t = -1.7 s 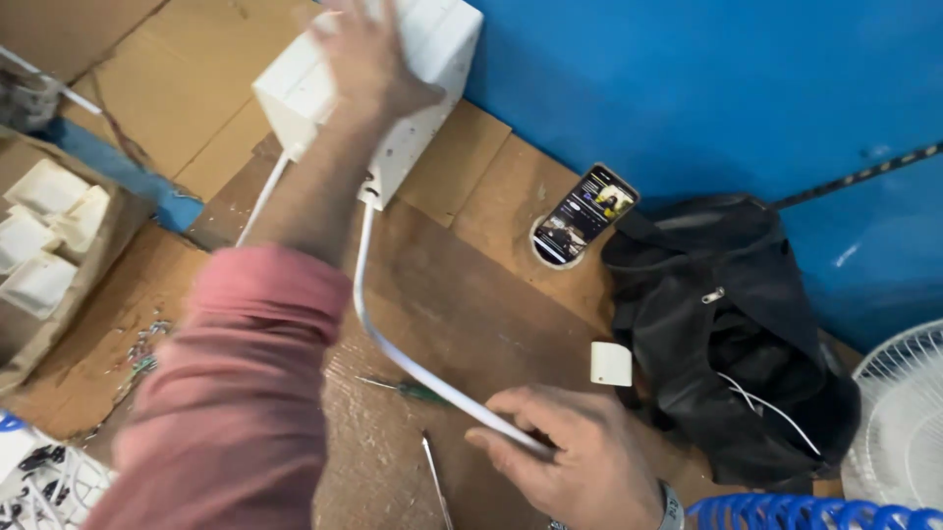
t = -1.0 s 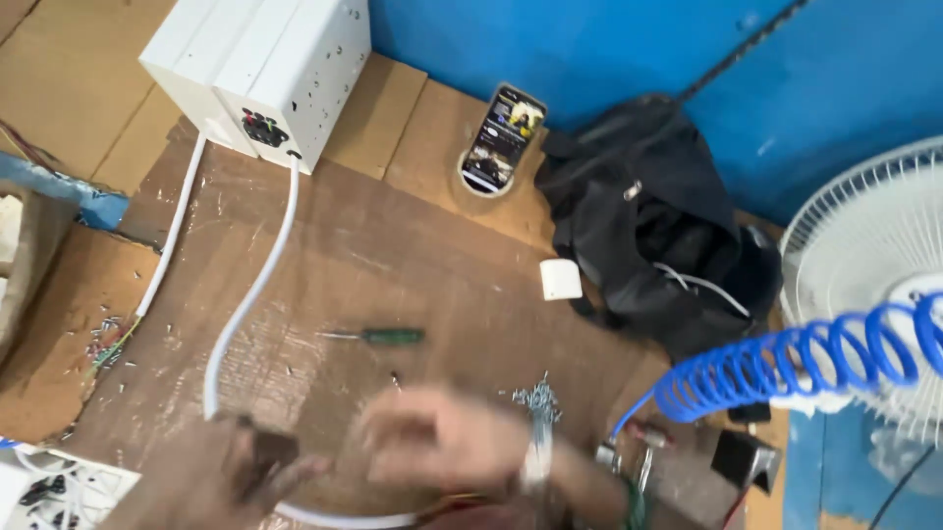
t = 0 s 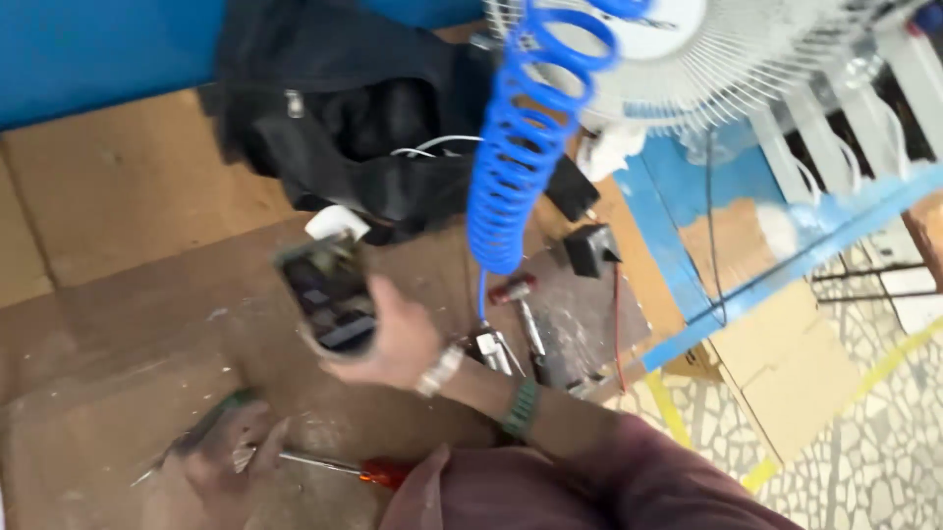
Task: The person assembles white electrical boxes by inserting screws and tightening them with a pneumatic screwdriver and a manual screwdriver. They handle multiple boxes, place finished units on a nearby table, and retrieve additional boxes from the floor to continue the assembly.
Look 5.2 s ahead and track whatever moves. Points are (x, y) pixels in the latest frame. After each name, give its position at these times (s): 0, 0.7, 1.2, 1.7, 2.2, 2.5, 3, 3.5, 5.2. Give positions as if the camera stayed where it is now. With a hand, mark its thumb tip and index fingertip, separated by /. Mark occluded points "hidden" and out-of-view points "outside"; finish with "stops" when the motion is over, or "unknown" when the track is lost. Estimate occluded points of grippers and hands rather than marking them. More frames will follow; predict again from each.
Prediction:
smartphone in a round holder: (330, 294) (639, 337) (611, 199) (611, 199) (611, 199) (611, 199) (611, 199) (611, 199) hidden
black bag: (354, 118) (354, 118) (354, 118) (376, 8) outside outside (239, 36) outside hidden
left hand: (292, 425)/(272, 405) (498, 387)/(488, 365) (300, 149)/(210, 134) (321, 42)/(252, 44) (247, 40)/(215, 59) (252, 71)/(183, 80) (239, 127)/(164, 119) (240, 144)/(221, 126) outside
right hand: (329, 359)/(364, 282) (613, 366)/(667, 340) (603, 160)/(639, 120) (459, 64)/(457, 29) (465, 60)/(488, 41) (457, 42)/(474, 28) (401, 20)/outside outside outside

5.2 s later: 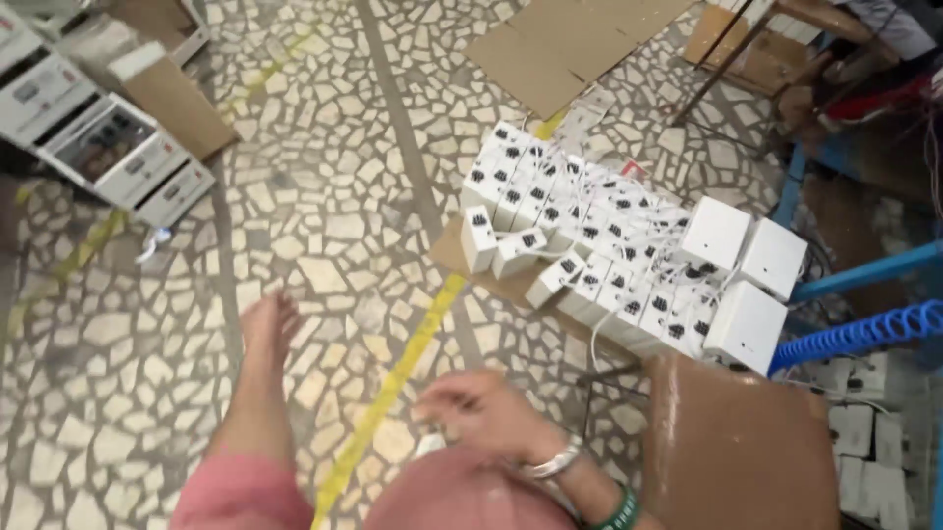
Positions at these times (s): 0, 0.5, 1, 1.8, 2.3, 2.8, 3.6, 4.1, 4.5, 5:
white electrical box with cable: hidden outside outside outside outside outside (678, 22) outside outside outside
white electrical box with cable: hidden outside outside outside outside outside (708, 30) (677, 22) outside outside
right hand: (433, 425)/(430, 413) (514, 294)/(520, 288) (463, 32)/(466, 37) outside outside outside (682, 33)/(716, 35) (660, 19)/(687, 28) outside outside

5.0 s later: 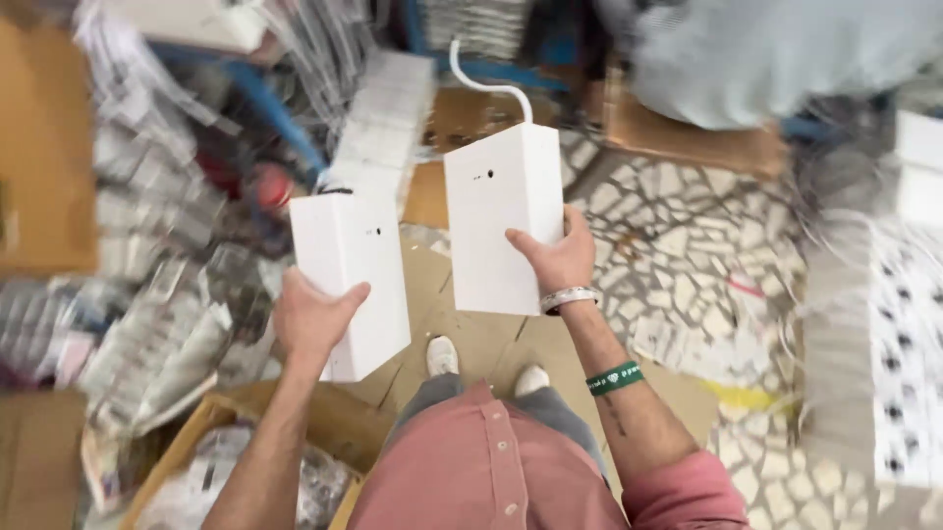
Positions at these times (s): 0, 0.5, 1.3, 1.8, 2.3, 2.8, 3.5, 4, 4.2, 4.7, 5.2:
white electrical box with cable: (351, 280) (513, 289) outside outside outside outside outside outside outside outside outside
white electrical box with cable: (504, 218) (711, 333) outside outside outside outside outside outside outside outside outside
left hand: (365, 289)/(306, 280) (532, 309)/(485, 268) outside outside outside outside outside outside outside outside unknown
right hand: (512, 234)/(549, 210) (721, 361)/(781, 361) outside outside outside outside outside outside outside outside outside

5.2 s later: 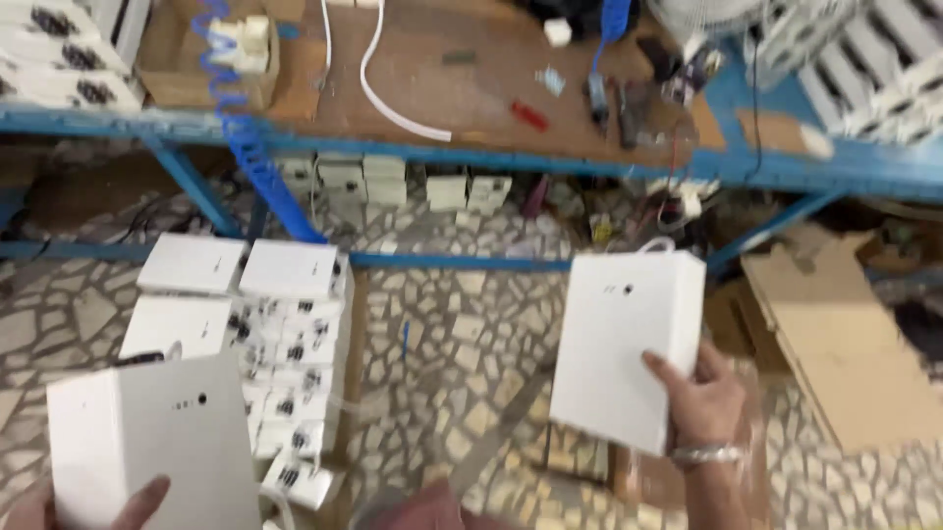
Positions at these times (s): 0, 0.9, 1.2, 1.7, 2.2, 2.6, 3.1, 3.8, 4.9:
white electrical box with cable: (254, 330) (418, 98) (409, 79) (406, 68) (406, 68) (406, 68) (406, 68) (406, 68) (421, 52)
white electrical box with cable: (626, 346) (582, 126) (569, 14) outside outside outside outside outside outside
right hand: (653, 361)/(689, 341) (611, 154)/(637, 139) (592, 45)/(618, 26) outside outside outside outside outside (462, 44)/(443, 11)

